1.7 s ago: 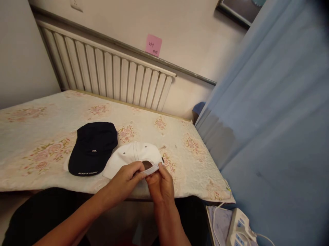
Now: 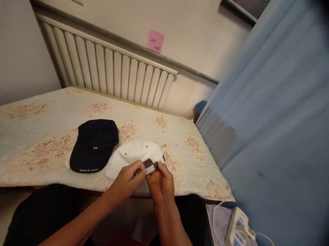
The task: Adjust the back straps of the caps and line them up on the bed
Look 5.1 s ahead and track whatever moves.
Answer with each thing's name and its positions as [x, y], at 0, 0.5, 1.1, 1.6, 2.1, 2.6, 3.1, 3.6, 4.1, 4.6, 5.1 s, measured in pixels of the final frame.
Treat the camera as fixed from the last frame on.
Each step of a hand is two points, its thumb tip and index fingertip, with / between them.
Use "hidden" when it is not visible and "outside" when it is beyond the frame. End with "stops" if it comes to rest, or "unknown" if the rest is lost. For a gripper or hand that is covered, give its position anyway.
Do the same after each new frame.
left hand: [146, 170]/[141, 178] [146, 168]/[140, 175] [147, 170]/[144, 175] [148, 171]/[145, 176] [148, 171]/[145, 176] [150, 170]/[146, 175] [149, 170]/[145, 173] [150, 169]/[151, 174] [149, 172]/[149, 175] stops
right hand: [158, 162]/[158, 155] [156, 162]/[157, 162] [156, 162]/[156, 158] [156, 161]/[155, 157] [156, 162]/[155, 159] [156, 163]/[156, 164] [155, 164]/[155, 162] [155, 164]/[156, 166] [152, 166]/[152, 167] [152, 166]/[155, 171] [153, 167]/[155, 172]

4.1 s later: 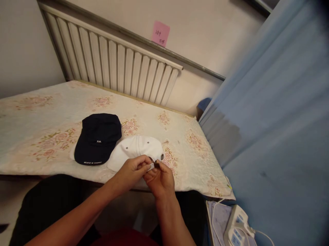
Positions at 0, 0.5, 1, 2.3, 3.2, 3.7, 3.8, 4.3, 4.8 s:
left hand: [152, 166]/[152, 169] [152, 166]/[148, 170] [151, 167]/[150, 171] [150, 165]/[147, 167] [148, 171]/[153, 166] [148, 169]/[146, 167] [148, 169]/[148, 167] [145, 170]/[146, 169] [130, 168]/[130, 169]
right hand: [155, 161]/[154, 162] [155, 161]/[157, 166] [155, 162]/[157, 167] [154, 164]/[157, 168] [154, 163]/[155, 164] [150, 167]/[151, 166] [151, 166]/[152, 166] [152, 167]/[154, 169] [156, 167]/[160, 171]

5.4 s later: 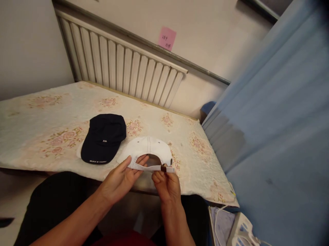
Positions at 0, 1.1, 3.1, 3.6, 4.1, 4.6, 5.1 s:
white baseball cap: [146, 151] [145, 151] [138, 152] [144, 150] stops
left hand: [134, 156]/[141, 151] [147, 178]/[152, 172] [162, 180]/[167, 184] [139, 179]/[142, 174] [132, 162]/[136, 162] [133, 164]/[134, 161] [134, 167]/[134, 161]

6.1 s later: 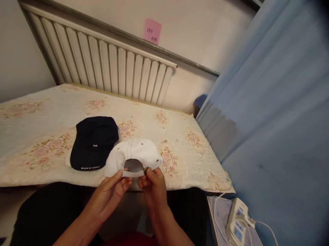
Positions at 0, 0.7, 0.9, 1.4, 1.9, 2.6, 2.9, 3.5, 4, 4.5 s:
white baseball cap: [134, 154] [132, 152] [132, 151] [140, 149] [141, 151] [141, 154] [140, 157] stops
left hand: [126, 172]/[127, 167] [142, 165]/[142, 166] [141, 162]/[142, 163] [144, 154]/[143, 155] [142, 158]/[141, 158] [138, 165]/[142, 172] [146, 187]/[142, 195] [145, 173]/[147, 168] [144, 172]/[140, 172] [143, 171]/[139, 173]
right hand: [147, 169]/[148, 170] [156, 163]/[152, 167] [159, 159]/[156, 163] [159, 158]/[158, 158] [153, 167]/[156, 158] [149, 169]/[153, 162] [149, 171]/[154, 165] [147, 173]/[149, 162] [147, 173]/[146, 165] [148, 172]/[146, 165]

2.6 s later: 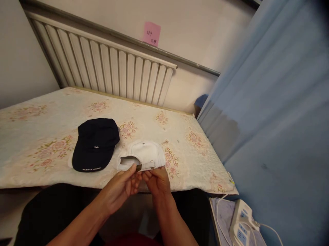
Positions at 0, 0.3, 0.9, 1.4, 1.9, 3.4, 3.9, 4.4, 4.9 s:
white baseball cap: [141, 155] [140, 158] [137, 159] [138, 159] [138, 159] [136, 162] stops
left hand: [138, 166]/[142, 174] [145, 189]/[142, 196] [145, 174]/[147, 170] [144, 173]/[140, 173] [143, 172]/[139, 175] [141, 172]/[137, 177] [143, 172]/[137, 177] [143, 171]/[138, 172] [139, 172]/[137, 176]
right hand: [149, 170]/[152, 163] [149, 172]/[154, 166] [147, 174]/[149, 163] [147, 174]/[146, 166] [147, 173]/[146, 166] [146, 175]/[147, 163] [143, 176]/[145, 163] [144, 176]/[145, 162] [146, 174]/[145, 163]

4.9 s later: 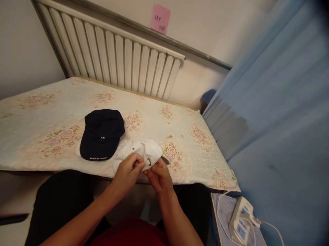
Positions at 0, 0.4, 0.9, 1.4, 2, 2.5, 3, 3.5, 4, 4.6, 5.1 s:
white baseball cap: [139, 154] [136, 156] [133, 158] [132, 160] [147, 149] [152, 144] [156, 144] [154, 145] [156, 148] [153, 149] [152, 150]
left hand: [145, 163]/[142, 167] [145, 164]/[143, 167] [143, 165]/[142, 168] [144, 167]/[144, 171] [154, 178]/[157, 169] [146, 142]/[147, 138] [153, 145]/[156, 139] [151, 146]/[153, 137] [140, 146]/[141, 136] [144, 151]/[145, 141] [147, 152]/[150, 142]
right hand: [151, 166]/[150, 155] [150, 162]/[149, 159] [147, 162]/[146, 164] [147, 162]/[146, 166] [164, 150]/[166, 146] [157, 156]/[161, 146] [164, 153]/[166, 145] [170, 151]/[168, 146] [170, 151]/[170, 145] [172, 153]/[170, 146] [169, 153]/[166, 147]

